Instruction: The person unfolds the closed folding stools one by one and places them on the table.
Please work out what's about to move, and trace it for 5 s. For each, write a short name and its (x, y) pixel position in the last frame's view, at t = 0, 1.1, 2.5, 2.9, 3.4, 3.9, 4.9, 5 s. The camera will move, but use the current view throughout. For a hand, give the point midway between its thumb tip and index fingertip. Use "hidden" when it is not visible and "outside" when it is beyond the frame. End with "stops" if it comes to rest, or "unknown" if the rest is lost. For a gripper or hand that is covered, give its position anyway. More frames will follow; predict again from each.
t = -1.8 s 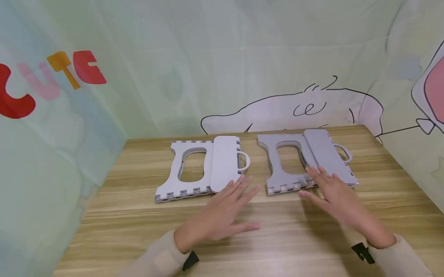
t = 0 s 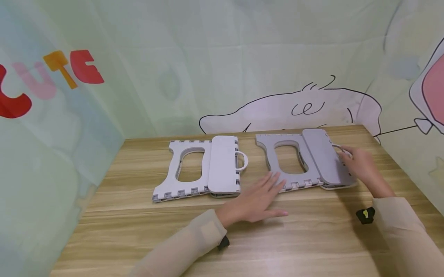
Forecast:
grey plastic folding stool: (310, 159) (310, 159) (313, 157) (314, 155) (315, 153) (313, 150) (308, 142) (307, 141)
right hand: (330, 148) (334, 152) (341, 142) (343, 138) (347, 132) (347, 126) (338, 109) (337, 107)

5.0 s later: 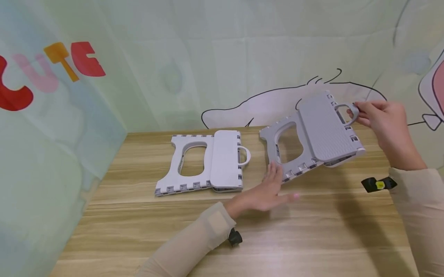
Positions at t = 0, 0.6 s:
grey plastic folding stool: (312, 138) (302, 132)
right hand: (343, 103) (328, 91)

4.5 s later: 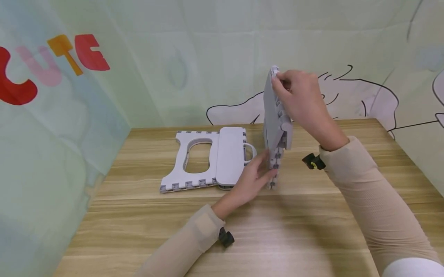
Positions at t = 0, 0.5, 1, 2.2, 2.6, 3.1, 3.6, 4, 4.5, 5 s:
grey plastic folding stool: (275, 125) (276, 125) (276, 125) (276, 124) (276, 124) (275, 124) (277, 124) (279, 124) (283, 125) (285, 126)
right hand: (263, 79) (264, 79) (285, 83) (276, 151) (268, 163) (268, 164) (272, 163) (278, 164) (283, 164) (288, 163)

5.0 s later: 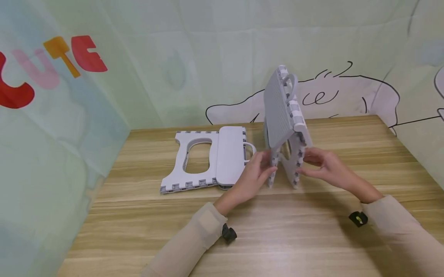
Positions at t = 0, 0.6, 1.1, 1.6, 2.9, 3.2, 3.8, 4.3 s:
grey plastic folding stool: (284, 125) (287, 124) (289, 125) (292, 125) (297, 127) (298, 127) stops
right hand: (288, 162) (293, 163) (299, 162) (303, 162) (310, 162) (312, 161) (315, 162) (317, 162)

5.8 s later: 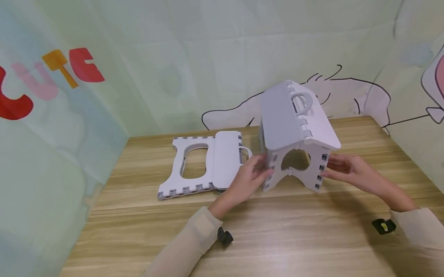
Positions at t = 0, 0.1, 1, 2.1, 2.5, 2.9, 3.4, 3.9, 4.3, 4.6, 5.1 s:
left hand: (262, 163) (260, 158) (264, 122) (282, 119) (282, 120) unknown
right hand: (313, 165) (314, 164) (318, 114) (303, 112) (303, 112) (304, 113) (304, 114) stops

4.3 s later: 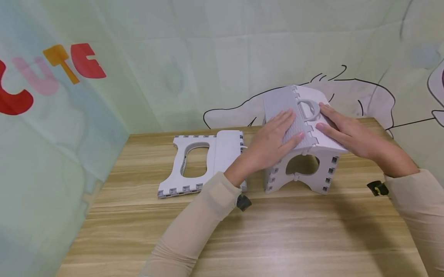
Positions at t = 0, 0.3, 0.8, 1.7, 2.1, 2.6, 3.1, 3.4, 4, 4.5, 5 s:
right hand: (309, 116) (309, 116) (309, 116) (310, 117) (310, 117) (310, 117) (310, 118) (309, 117) (298, 121) (279, 129) (249, 146)

